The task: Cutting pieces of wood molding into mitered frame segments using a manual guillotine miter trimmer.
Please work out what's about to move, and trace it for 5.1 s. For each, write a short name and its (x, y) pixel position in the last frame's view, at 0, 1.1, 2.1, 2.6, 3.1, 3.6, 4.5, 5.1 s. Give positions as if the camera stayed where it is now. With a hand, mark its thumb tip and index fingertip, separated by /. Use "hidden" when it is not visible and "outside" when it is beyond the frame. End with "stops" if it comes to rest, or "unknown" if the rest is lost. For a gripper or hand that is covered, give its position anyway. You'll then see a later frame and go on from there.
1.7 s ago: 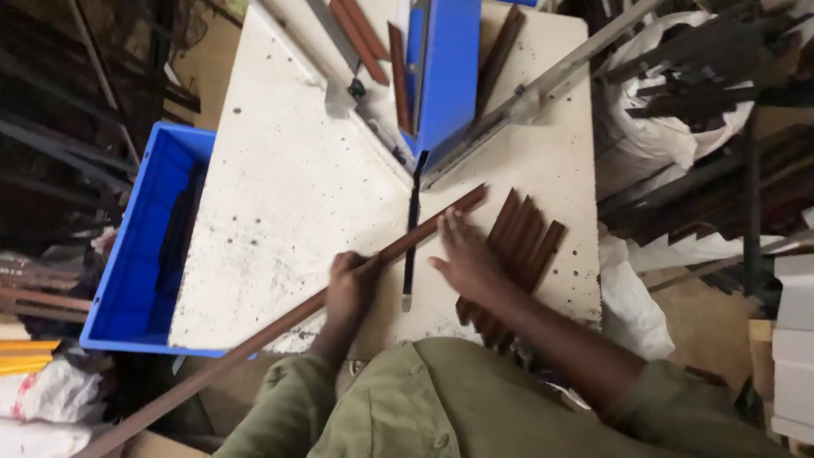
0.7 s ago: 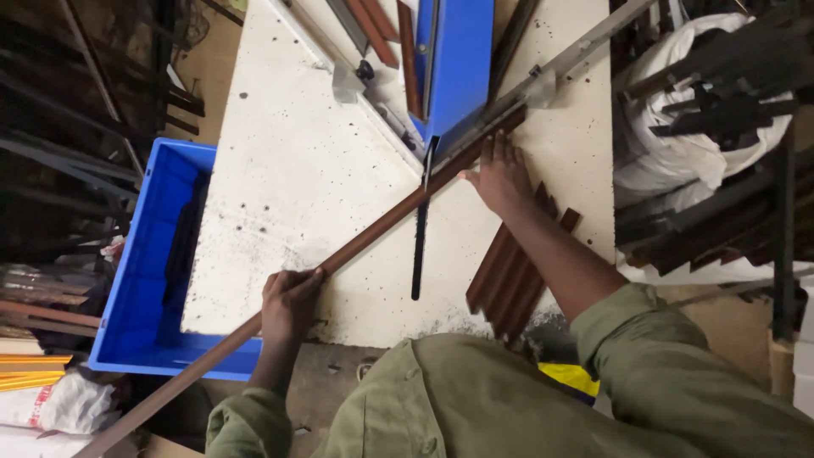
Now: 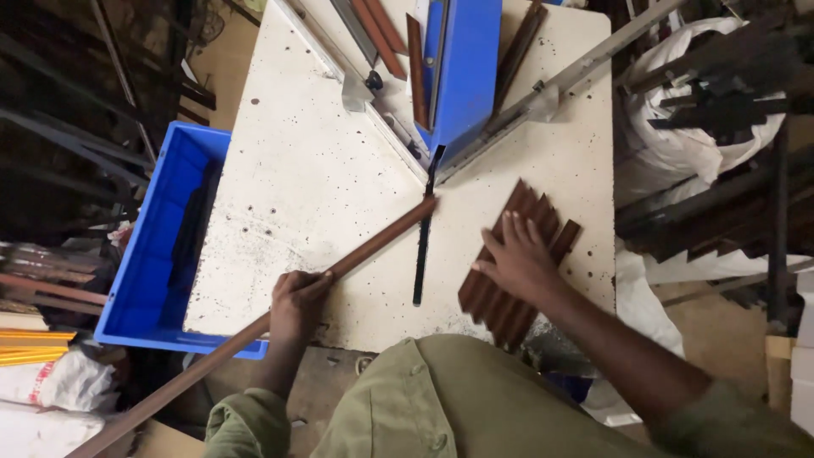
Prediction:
long brown molding strip: (254, 331) (311, 274) (290, 324) (329, 283) (283, 294) (229, 335) (332, 280) (282, 296)
short brown molding segment: hidden hidden hidden hidden hidden (469, 191) (507, 249) (507, 249)
short brown molding segment: (490, 242) (505, 263) stops
left hand: (327, 287)/(333, 272) (325, 275)/(330, 265) (397, 262)/(400, 255) (319, 299)/(330, 279) (325, 274)/(329, 259) (327, 278)/(330, 265) (342, 294)/(356, 275) (331, 269)/(332, 254)
right hand: (473, 265)/(482, 229) (463, 182)/(494, 147) (441, 256)/(455, 216) (465, 195)/(481, 164) (465, 180)/(491, 145) (456, 218)/(467, 175) (469, 189)/(482, 159) (462, 179)/(490, 142)

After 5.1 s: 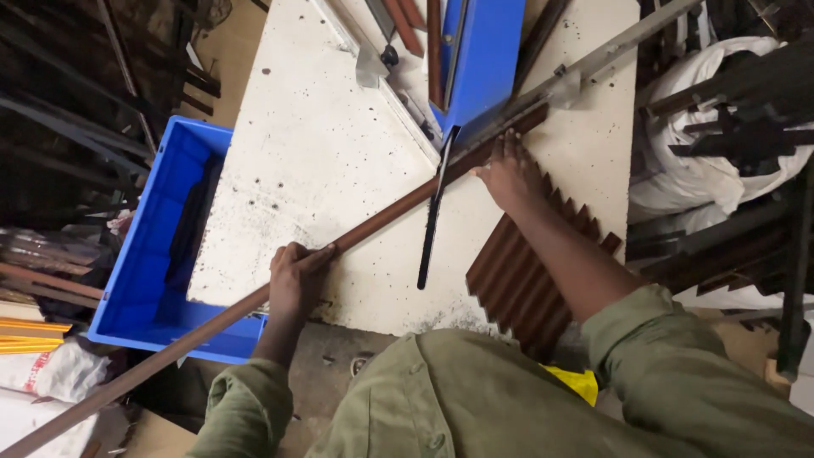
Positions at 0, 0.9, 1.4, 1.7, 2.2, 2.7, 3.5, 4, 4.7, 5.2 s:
long brown molding strip: (280, 285) (312, 306) (337, 263) (342, 249) (347, 242) (350, 267) (424, 206) (432, 193) (389, 229) (429, 223)
short brown molding segment: hidden hidden hidden hidden hidden (506, 219) (494, 231) stops
short brown molding segment: hidden hidden hidden hidden hidden hidden hidden hidden (495, 172) (543, 249)
left hand: (331, 260)/(333, 244) (414, 245)/(408, 238) (330, 280)/(336, 261) (325, 268)/(330, 251) (333, 264)/(332, 251) (387, 258)/(390, 250) (346, 264)/(352, 246) (353, 253)/(355, 244) (353, 263)/(362, 245) (408, 243)/(415, 231)
right hand: (472, 171)/(504, 133) (451, 249)/(469, 208) (480, 184)/(497, 152) (474, 176)/(500, 141) (480, 173)/(500, 135) (467, 243)/(482, 208) (478, 183)/(510, 142) (485, 174)/(508, 131) (497, 167)/(496, 160) (528, 248)/(528, 215)

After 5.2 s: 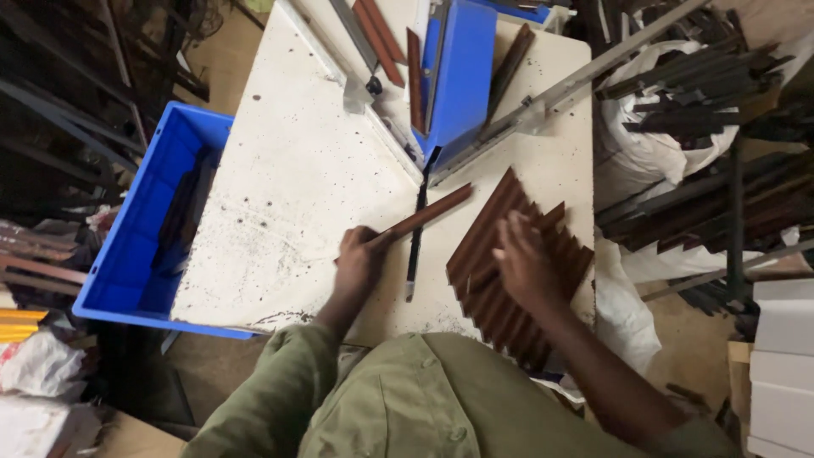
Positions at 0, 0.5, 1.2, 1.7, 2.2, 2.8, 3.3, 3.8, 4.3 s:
long brown molding strip: (407, 225) (459, 173) (455, 165) (465, 154) (460, 184) (375, 169) (375, 139) (374, 123) (350, 146)
left hand: (387, 245)/(394, 232) (353, 244)/(346, 223) (284, 239)/(276, 218) (288, 234)/(281, 214) (288, 248)/(283, 228) (385, 189)/(383, 159) (396, 174)/(382, 130) (396, 156)/(381, 113) (375, 167)/(376, 137)
right hand: (501, 249)/(501, 217) (457, 196)/(472, 167) (452, 183)/(480, 150) (464, 178)/(484, 150) (506, 184)/(499, 170) (493, 245)/(497, 220) (532, 268)/(537, 249) (538, 259)/(539, 237) (514, 179)/(504, 168)

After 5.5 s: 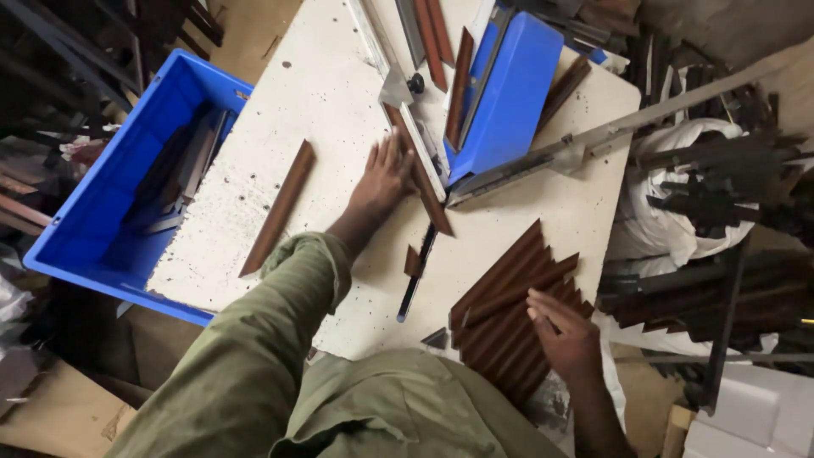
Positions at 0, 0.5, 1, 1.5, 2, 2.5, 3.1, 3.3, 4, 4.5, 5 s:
short brown molding segment: (418, 169) (421, 143) (363, 181) (302, 172) stops
short brown molding segment: (521, 290) (521, 290) (516, 284) (394, 211) (415, 173) (419, 149) (358, 203) (280, 223) (287, 195) stops
short brown molding segment: (496, 272) (496, 272) (496, 272) (496, 272) (496, 272) (496, 272) (494, 281) (488, 240) (409, 174) (419, 151) (407, 154)
left hand: (419, 195)/(414, 149) (425, 167)/(421, 125) (354, 193)/(383, 188) (395, 222)/(390, 187) (408, 185)/(411, 146) (427, 170)/(421, 122) (350, 192)/(381, 199) (295, 235)/(320, 216) (389, 178)/(401, 149) (423, 170)/(413, 118) (404, 161)/(399, 159)
right hand: (532, 311)/(534, 295) (543, 300)/(545, 288) (578, 265)/(563, 247) (447, 252)/(455, 228) (544, 310)/(555, 291) (554, 295)/(562, 278) (543, 245)/(543, 238) (528, 242)/(530, 234) (528, 297)/(530, 282) (560, 291)/(563, 276) (534, 253)/(520, 237)

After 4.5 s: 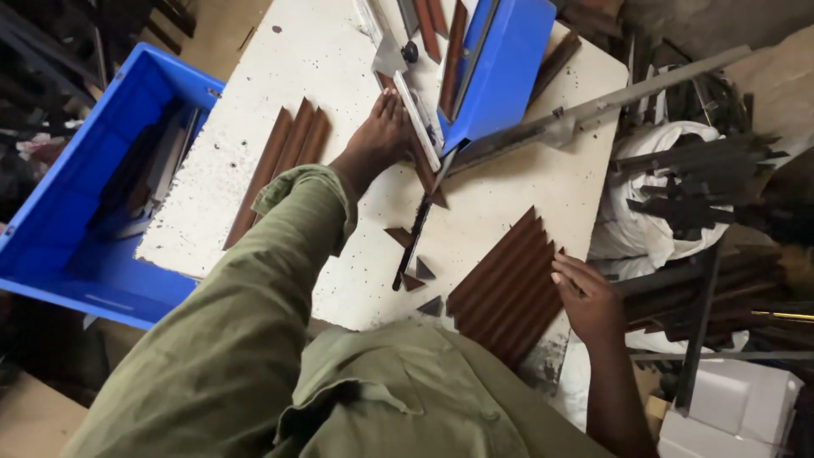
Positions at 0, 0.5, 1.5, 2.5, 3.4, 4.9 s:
short brown molding segment: (411, 137) (400, 144) (286, 193) stops
short brown molding segment: (491, 261) (486, 279) (401, 179) (412, 136) (306, 183) (306, 183)
short brown molding segment: (500, 275) (500, 275) (500, 275) (505, 275) (406, 199) (396, 175)
left hand: (415, 157)/(404, 104) (396, 148)/(391, 146) (382, 184)/(393, 151) (403, 140)/(411, 130) (393, 206)/(394, 173) (398, 171)/(418, 170)
right hand: (554, 275)/(557, 260) (526, 239)/(512, 224) (507, 272)/(510, 257) (530, 249)/(520, 234) (465, 246)/(464, 231) (549, 261)/(533, 257)

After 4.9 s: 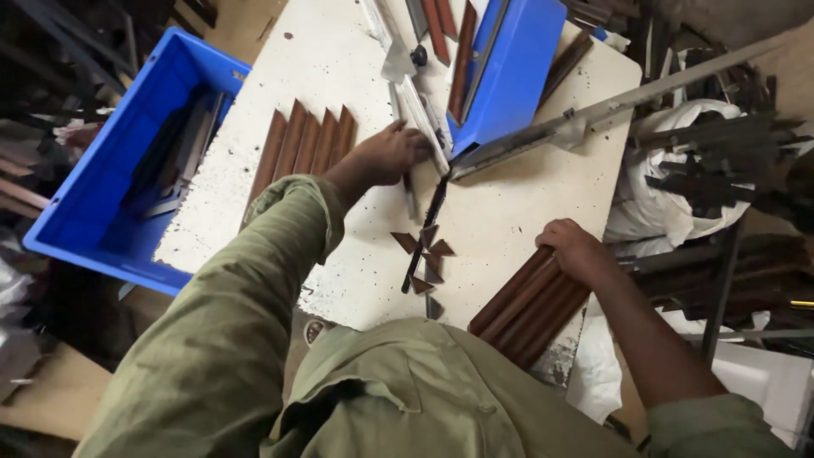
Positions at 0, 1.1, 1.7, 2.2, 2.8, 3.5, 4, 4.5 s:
short brown molding segment: (403, 155) (323, 149) stops
short brown molding segment: (511, 288) (408, 151) (413, 125) (399, 151) (331, 198) (340, 141) stops
short brown molding segment: (524, 302) (524, 302) (524, 302) (507, 312) (478, 229) (405, 150) (407, 127) (406, 150)
short brown molding segment: (537, 313) (537, 313) (537, 313) (537, 313) (537, 313) (537, 313) (537, 313) (519, 316)
left hand: (407, 157)/(427, 156) (400, 162)/(402, 125) (417, 142)/(413, 99) (403, 160)/(422, 154) (340, 214)/(355, 192) (388, 152)/(403, 123) (410, 150)/(401, 102) (399, 151)/(411, 137)
right hand: (558, 249)/(542, 245) (529, 283)/(532, 272) (546, 274)/(548, 259) (553, 273)/(540, 264) (521, 251)/(528, 240) (533, 280)/(539, 267) (555, 290)/(559, 275) (554, 296)/(540, 279)

